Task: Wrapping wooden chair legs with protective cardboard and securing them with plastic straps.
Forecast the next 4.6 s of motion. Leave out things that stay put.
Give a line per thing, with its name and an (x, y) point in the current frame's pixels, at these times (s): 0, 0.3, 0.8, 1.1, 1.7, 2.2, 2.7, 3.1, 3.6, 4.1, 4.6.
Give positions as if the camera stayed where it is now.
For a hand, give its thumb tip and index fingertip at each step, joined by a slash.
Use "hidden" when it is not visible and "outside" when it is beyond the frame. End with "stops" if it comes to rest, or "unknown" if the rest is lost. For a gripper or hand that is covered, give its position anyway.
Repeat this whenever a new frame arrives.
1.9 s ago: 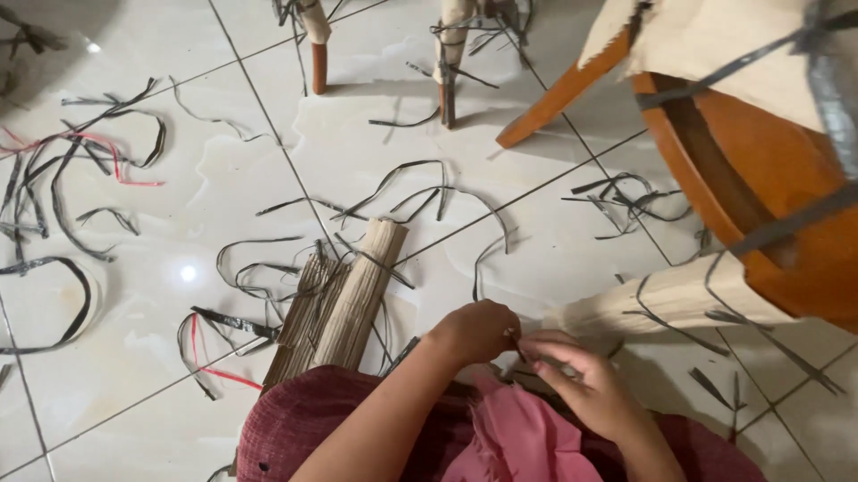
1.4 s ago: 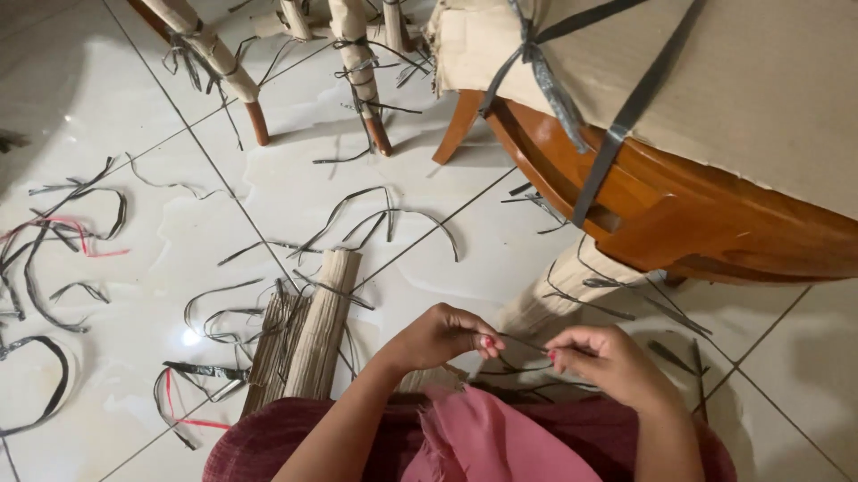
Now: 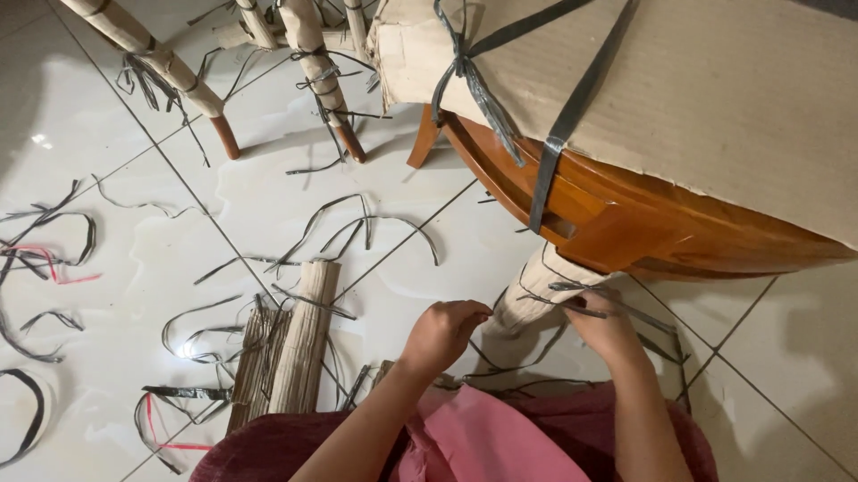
dark gray plastic strap: (516, 313) (534, 329) (529, 337) (529, 333) (512, 321) (522, 332) (522, 329) (519, 320) (531, 317) (540, 327) (542, 322)
left hand: (483, 313)/(491, 308) (514, 347)/(517, 344) (529, 356)/(532, 338) (515, 343)/(528, 338) (509, 317)/(505, 289) (523, 335)/(527, 343) (491, 340)/(489, 341) (484, 343)/(479, 338) (534, 321)/(535, 323) (544, 321)/(542, 314) (544, 319)/(543, 321)
right hand: (560, 309)/(568, 303) (554, 340)/(555, 336) (522, 361)/(523, 348) (537, 344)/(534, 337) (534, 340)/(520, 329) (535, 350)/(529, 339) (555, 329)/(549, 328) (569, 316)/(562, 315) (567, 331)/(563, 323) (547, 345)/(544, 338) (562, 341)/(558, 338)

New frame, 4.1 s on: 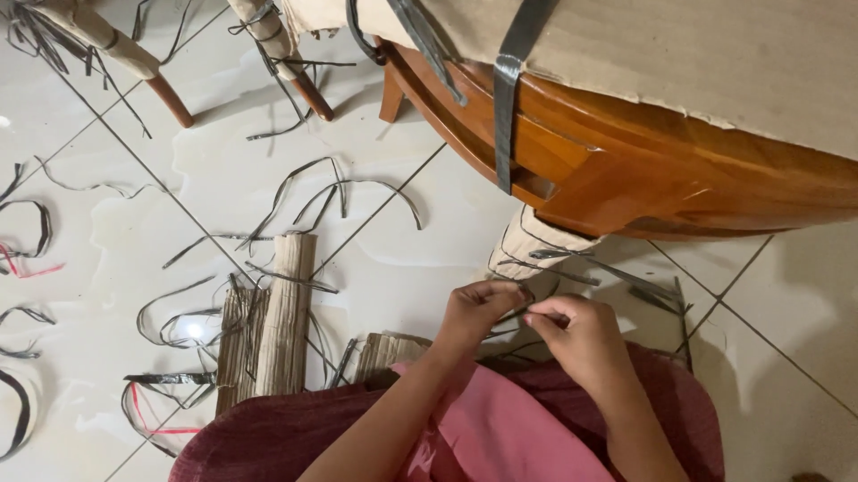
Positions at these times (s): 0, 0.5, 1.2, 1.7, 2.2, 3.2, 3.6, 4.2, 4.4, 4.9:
dark gray plastic strap: (523, 297) (525, 291) (518, 286) (518, 287) (516, 284) (518, 285) (517, 285) (515, 288) (517, 287) (502, 282)
dark gray plastic strap: (523, 325) (523, 325) (523, 325) (523, 325) (523, 325) (523, 325) (523, 325) (523, 325) (523, 325) (503, 332)
left hand: (527, 291)/(526, 282) (527, 288)/(527, 289) (526, 291)/(524, 290) (511, 299)/(515, 293) (516, 299)/(518, 292) (513, 303)/(521, 291) (510, 300)/(520, 290) (500, 307)/(508, 301) (500, 306)/(508, 302) (455, 310)/(454, 286)
right hand: (532, 314)/(529, 307) (549, 309)/(544, 305) (521, 294)/(524, 287) (521, 288)/(531, 284) (521, 298)/(522, 298) (535, 295)/(530, 287) (526, 294)/(527, 286) (541, 277)/(535, 274) (546, 269)/(540, 271) (525, 311)/(529, 310)

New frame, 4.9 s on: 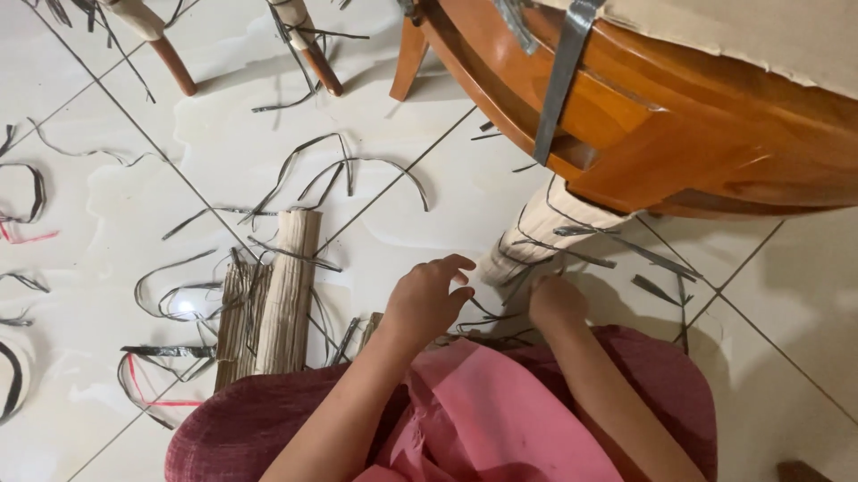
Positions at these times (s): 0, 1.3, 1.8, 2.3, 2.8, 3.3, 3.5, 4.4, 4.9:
dark gray plastic strap: (509, 316) (526, 257) (509, 239) (502, 254) (497, 289) (487, 266) (478, 248) stops
round wooden chair with cardboard wrapping: (657, 74) (657, 74) (657, 74) (650, 58) (650, 55) (637, 26) outside (590, 2) (590, 2)
left hand: (469, 290)/(468, 267) (471, 261)/(471, 216) (475, 260)/(478, 219) (482, 257)/(485, 249) (482, 312)/(480, 311) (488, 286)/(489, 283) (479, 266)/(478, 264) (493, 273)/(487, 268) (482, 259)/(487, 253)
right hand: (533, 296)/(535, 296) (576, 237)/(571, 233) (556, 234)/(550, 230) (544, 248)/(536, 246) (510, 293)/(518, 274) (505, 272)/(509, 271) (487, 255)/(493, 255) (501, 275)/(499, 274) (486, 278)/(488, 284)

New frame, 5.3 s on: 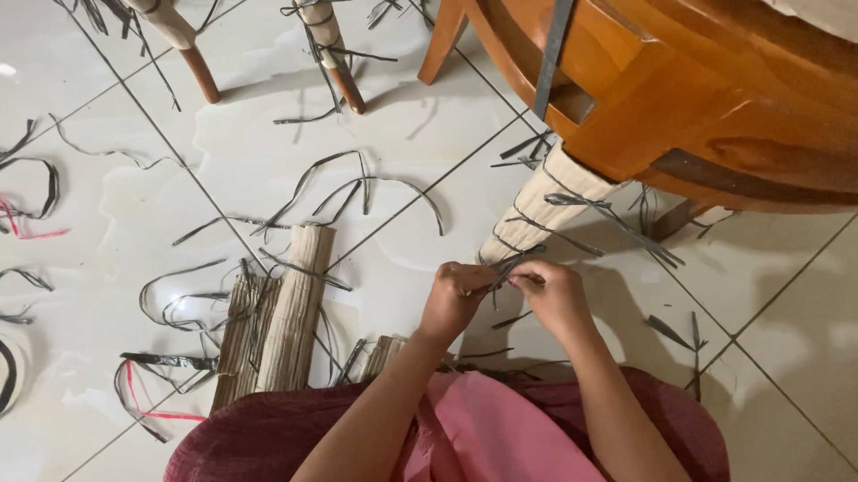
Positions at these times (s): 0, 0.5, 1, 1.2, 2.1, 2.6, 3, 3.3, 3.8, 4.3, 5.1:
left hand: (498, 284)/(507, 278) (492, 283)/(500, 278) (492, 285)/(500, 279) (496, 286)/(503, 282) (499, 285)/(495, 291) (497, 284)/(495, 292) (499, 287)/(496, 291) (484, 286)/(483, 282) (470, 272)/(470, 270) (493, 279)/(491, 278) (494, 276)/(494, 276)
right hand: (515, 282)/(517, 267) (521, 277)/(515, 272) (507, 277)/(511, 275) (511, 276)/(510, 276) (491, 268)/(498, 275) (499, 270)/(500, 280) (514, 271)/(506, 276) (515, 282)/(505, 286) (526, 275)/(513, 284) (576, 253)/(565, 260) (537, 281)/(529, 269)

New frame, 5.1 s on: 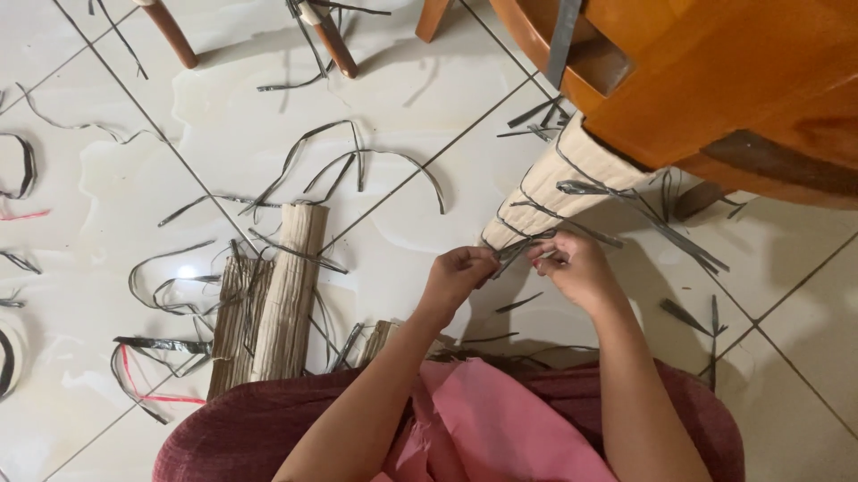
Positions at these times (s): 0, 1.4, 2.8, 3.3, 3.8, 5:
right hand: (542, 267)/(534, 253) (534, 256)/(535, 252) (524, 266)/(526, 251) (514, 269)/(516, 266) (514, 266)/(517, 259) (519, 259)/(520, 267)

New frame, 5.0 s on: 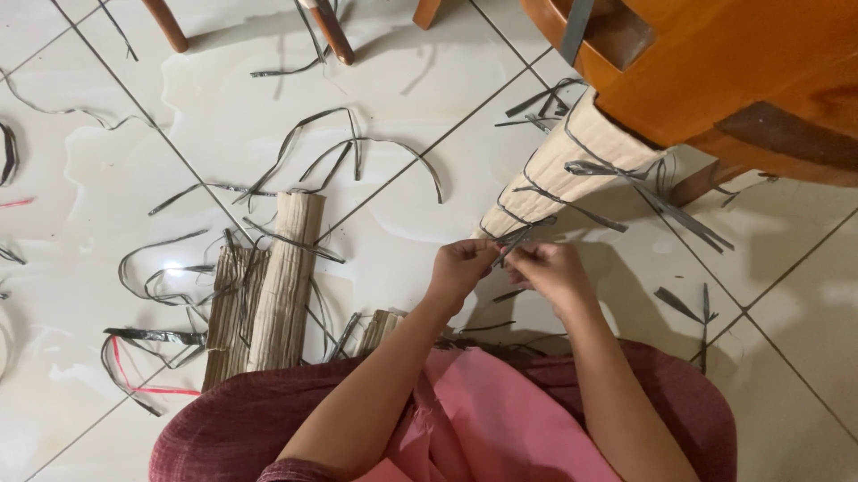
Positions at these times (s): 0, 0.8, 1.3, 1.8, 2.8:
left hand: (500, 247)/(495, 247) (498, 244)/(492, 246) (493, 241)/(488, 244) (484, 245)/(482, 239) (485, 274)/(495, 249)
right hand: (515, 248)/(515, 256) (516, 259)/(514, 260) (527, 245)/(527, 244) (519, 258)/(530, 244) (513, 252)/(528, 237)

